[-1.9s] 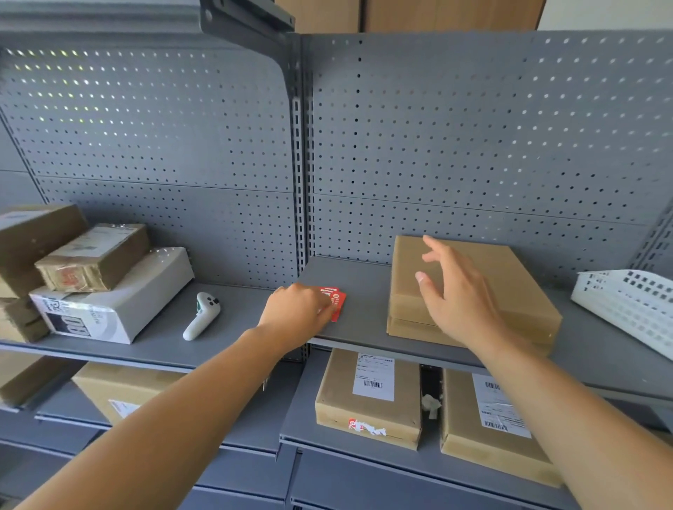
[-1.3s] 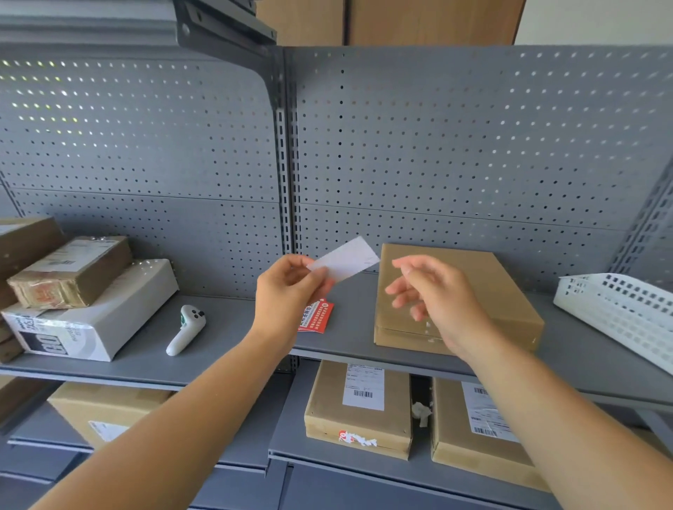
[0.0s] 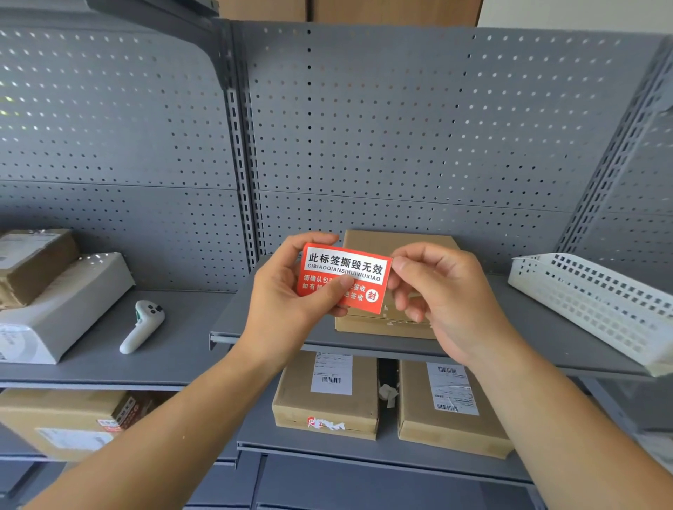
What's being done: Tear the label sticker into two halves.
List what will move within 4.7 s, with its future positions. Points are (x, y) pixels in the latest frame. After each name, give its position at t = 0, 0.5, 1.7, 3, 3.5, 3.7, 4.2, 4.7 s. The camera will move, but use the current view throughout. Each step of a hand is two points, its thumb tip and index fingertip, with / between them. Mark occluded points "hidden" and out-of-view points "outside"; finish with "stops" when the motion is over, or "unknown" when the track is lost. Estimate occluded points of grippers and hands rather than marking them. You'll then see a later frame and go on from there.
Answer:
red and white label sticker: (344, 279) (342, 283) (354, 282) (355, 287) (361, 312) (363, 318) (369, 324) (378, 269)
left hand: (350, 280)/(336, 245) (349, 285)/(336, 246) (358, 284)/(347, 246) (357, 290)/(341, 246) (393, 285)/(380, 289) (395, 298)/(377, 296) (404, 309)/(387, 290) (409, 289)/(394, 275)
right hand: (394, 263)/(387, 270) (393, 267)/(389, 276) (402, 266)/(399, 275) (397, 272)/(395, 279) (394, 286)/(389, 295) (395, 289)/(391, 301) (393, 306)/(403, 313) (407, 285)/(415, 296)

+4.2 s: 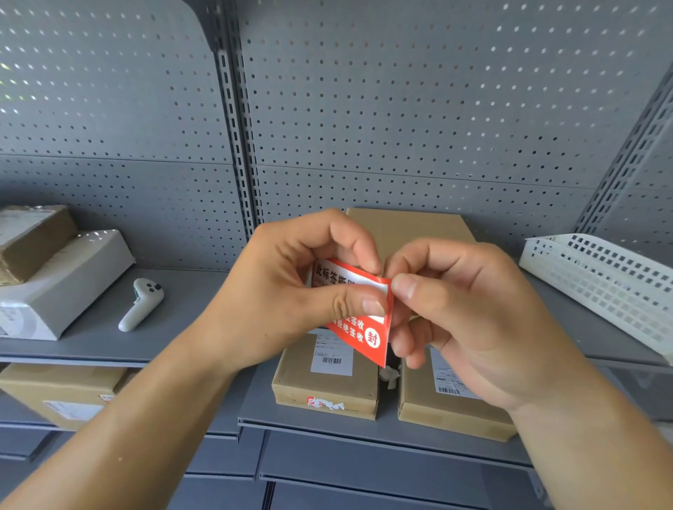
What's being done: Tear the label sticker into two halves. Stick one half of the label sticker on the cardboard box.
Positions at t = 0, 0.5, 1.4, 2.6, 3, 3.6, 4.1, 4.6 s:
red and white label sticker: (352, 310) (368, 247) (377, 267) (348, 261) (343, 264) (406, 280) (424, 286) (453, 286)
white red-edged sticker backing paper: hidden (399, 263) (393, 270) (445, 256) (482, 255) (545, 291) (586, 254) hidden
left hand: (393, 294)/(375, 272) (402, 270)/(387, 255) (375, 262)/(374, 273) (302, 269)/(319, 280) (311, 264)/(329, 274) (376, 282)/(391, 291) (394, 288)/(408, 296) (423, 289)/(434, 296)
right hand: (381, 291)/(391, 299) (400, 266)/(408, 279) (407, 266)/(402, 279) (491, 266)/(484, 261) (526, 264)/(516, 258) (576, 290)/(566, 293) (630, 255)/(618, 253) (664, 261)/(643, 265)

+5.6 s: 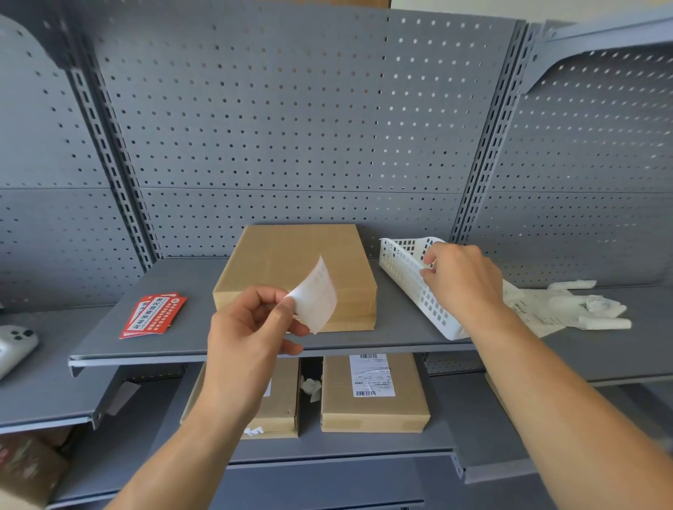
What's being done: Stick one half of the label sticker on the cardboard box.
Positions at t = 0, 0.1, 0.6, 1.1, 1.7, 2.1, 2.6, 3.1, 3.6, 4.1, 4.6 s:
red and white label sticker: (313, 295) (310, 297) (293, 301) (282, 303) (297, 308) (303, 328) (300, 327) (297, 329) (297, 322) (296, 319) (300, 316)
left hand: (284, 303)/(295, 309) (282, 304)/(292, 311) (265, 307)/(275, 314) (263, 313)/(271, 312) (259, 311)/(257, 304) (275, 328)/(265, 311) (268, 322)/(268, 323) (267, 322)/(261, 300) (266, 317)/(249, 307) (267, 315)/(250, 318) (268, 315)/(248, 327)
right hand: (428, 265)/(431, 259) (415, 266)/(420, 258) (313, 327)/(323, 299) (302, 327)/(302, 324) (328, 318)/(328, 316) (328, 340)/(331, 339) (324, 333)/(331, 326) (325, 331)/(326, 329) (321, 323)/(338, 322) (320, 319)/(339, 326) (325, 317)/(343, 330)

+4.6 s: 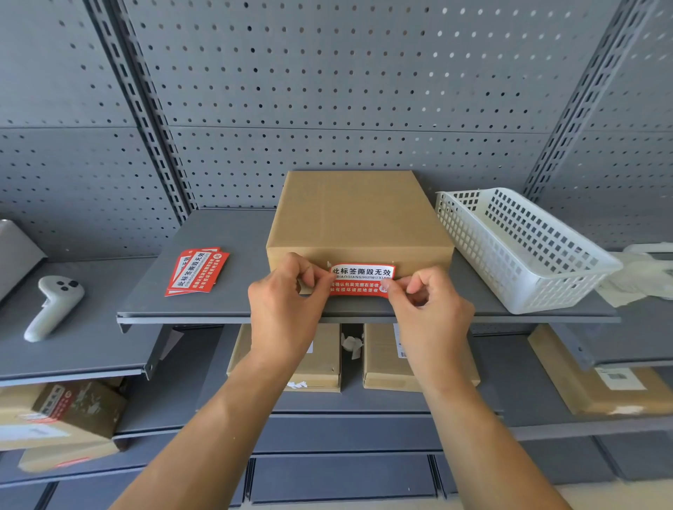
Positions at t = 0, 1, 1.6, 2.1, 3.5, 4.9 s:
left hand: (324, 276)/(305, 290) (320, 273)/(302, 292) (319, 272)/(302, 290) (317, 264)/(302, 269) (326, 256)/(312, 234) (340, 283)/(313, 233)
right hand: (389, 281)/(413, 297) (389, 276)/(408, 292) (386, 274)/(407, 291) (390, 275)/(415, 274) (381, 257)/(398, 237) (372, 282)/(400, 236)

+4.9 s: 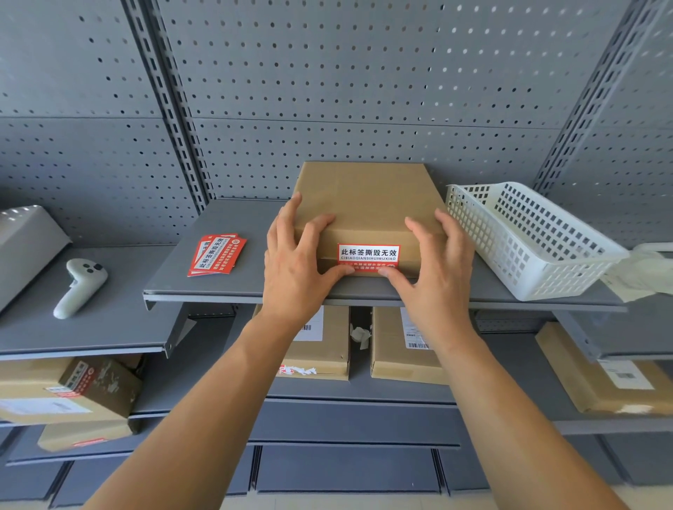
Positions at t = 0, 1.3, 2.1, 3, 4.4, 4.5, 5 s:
left hand: (353, 267)/(329, 219) (362, 260)/(328, 219) (363, 248)/(328, 219) (359, 268)/(326, 218) (361, 260)/(324, 216) stops
right hand: (384, 267)/(412, 223) (375, 260)/(410, 222) (380, 244)/(411, 222) (382, 270)/(412, 224) (382, 257)/(414, 224) (378, 259)/(414, 223) (370, 262)/(411, 223)

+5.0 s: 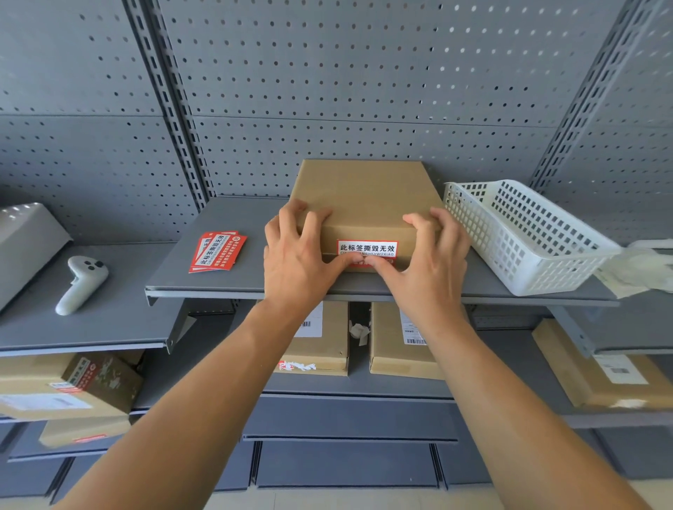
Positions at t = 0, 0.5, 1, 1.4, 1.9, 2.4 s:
left hand: (360, 253)/(323, 213) (346, 254)/(324, 212) (358, 259)/(324, 211) (352, 256)/(324, 212) (325, 254)/(320, 215) (336, 249)/(321, 215)
right hand: (369, 259)/(409, 220) (393, 256)/(408, 220) (370, 257)/(412, 220) (381, 256)/(410, 222) (401, 255)/(409, 219) (396, 256)/(411, 218)

